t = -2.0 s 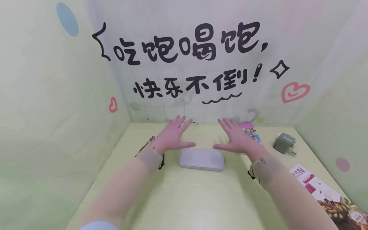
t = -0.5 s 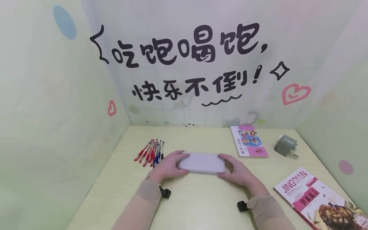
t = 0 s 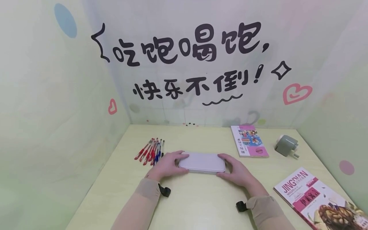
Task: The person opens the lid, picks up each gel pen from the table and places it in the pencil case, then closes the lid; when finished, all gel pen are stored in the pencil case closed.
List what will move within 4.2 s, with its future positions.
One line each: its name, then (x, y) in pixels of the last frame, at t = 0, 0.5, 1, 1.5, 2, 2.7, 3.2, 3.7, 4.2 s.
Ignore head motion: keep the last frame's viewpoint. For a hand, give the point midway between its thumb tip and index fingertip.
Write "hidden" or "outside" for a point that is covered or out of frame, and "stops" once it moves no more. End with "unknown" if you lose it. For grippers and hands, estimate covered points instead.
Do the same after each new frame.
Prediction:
red gel pen: (143, 149) (143, 149) (143, 149) (143, 149) (143, 149) (143, 149) (144, 149) (143, 149) (149, 142)
left hand: (190, 164) (189, 165) (189, 161) (187, 151) (178, 143) (141, 145) (139, 152) (139, 153) (148, 147)

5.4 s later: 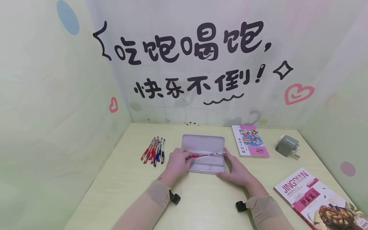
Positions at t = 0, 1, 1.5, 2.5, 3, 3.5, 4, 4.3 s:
red gel pen: (202, 155) (204, 164) stops
red gel pen: (148, 149) (148, 149) (148, 149) (148, 149) (150, 148) (149, 148) (151, 143) (160, 139)
left hand: (195, 158) (196, 163) (193, 156) (147, 147) (146, 150) (145, 153) (148, 148) (158, 144)

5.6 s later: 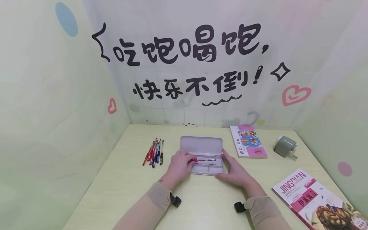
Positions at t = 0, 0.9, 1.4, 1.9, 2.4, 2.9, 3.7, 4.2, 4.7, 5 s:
red gel pen: (149, 153) (149, 153) (149, 153) (149, 153) (150, 151) (150, 150) (150, 147) (151, 147) (162, 141) (176, 143)
left hand: (196, 162) (196, 162) (192, 158) (173, 149) (154, 148) (149, 151) (147, 152) (147, 150) (161, 144) (175, 145)

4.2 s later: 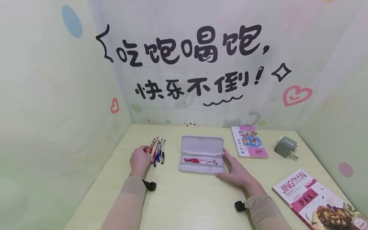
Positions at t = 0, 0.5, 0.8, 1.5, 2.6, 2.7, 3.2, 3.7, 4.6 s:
red gel pen: (152, 146) (163, 140) (178, 142) (202, 157) (203, 161) stops
left hand: (148, 149) (163, 144) (177, 145) (198, 160) (199, 163) (199, 162) (186, 150) (159, 144) (150, 149)

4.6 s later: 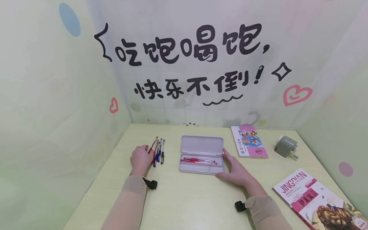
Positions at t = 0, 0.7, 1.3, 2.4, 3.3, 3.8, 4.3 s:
red gel pen: (152, 146) (151, 146) (164, 139) (203, 157) (202, 161) stops
left hand: (150, 149) (149, 152) (163, 145) (195, 160) (195, 161) (191, 157) (172, 149)

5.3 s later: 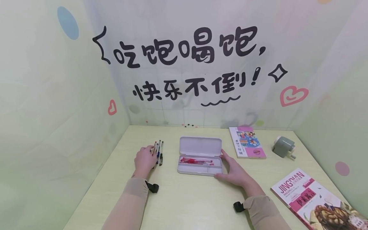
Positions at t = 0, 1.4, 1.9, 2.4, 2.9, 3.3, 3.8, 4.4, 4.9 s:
red gel pen: (154, 149) (152, 148) (166, 142) (185, 146) (200, 157) (201, 160) (201, 160) (198, 160) (198, 160)
left hand: (154, 150) (150, 153) (165, 147) (183, 149) (195, 159) (197, 162) (197, 161) (184, 152) (167, 148)

